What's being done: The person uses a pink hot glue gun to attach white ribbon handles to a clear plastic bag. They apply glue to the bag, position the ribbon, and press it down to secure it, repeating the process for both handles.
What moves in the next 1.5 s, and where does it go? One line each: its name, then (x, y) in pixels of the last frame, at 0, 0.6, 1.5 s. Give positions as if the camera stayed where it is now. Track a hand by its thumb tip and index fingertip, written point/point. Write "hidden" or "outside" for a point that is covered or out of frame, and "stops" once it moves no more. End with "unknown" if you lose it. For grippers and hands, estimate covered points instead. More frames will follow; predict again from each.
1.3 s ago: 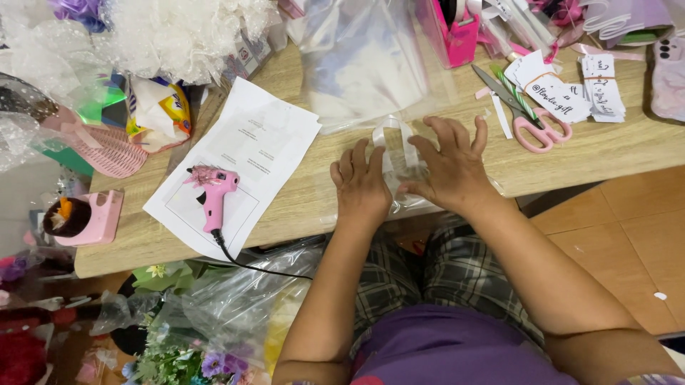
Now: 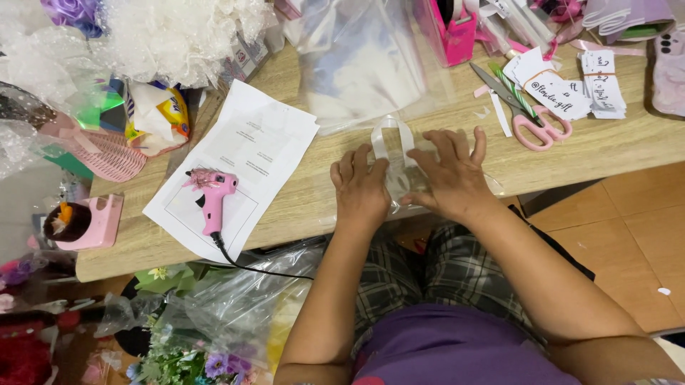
clear plastic bag with white ribbon handles: (400, 179) (405, 175) (408, 206)
left hand: (381, 172)/(385, 166) (369, 169)/(374, 149) (388, 221)/(372, 187)
right hand: (400, 203)/(415, 156) (434, 171)/(446, 128) (498, 186)/(509, 161)

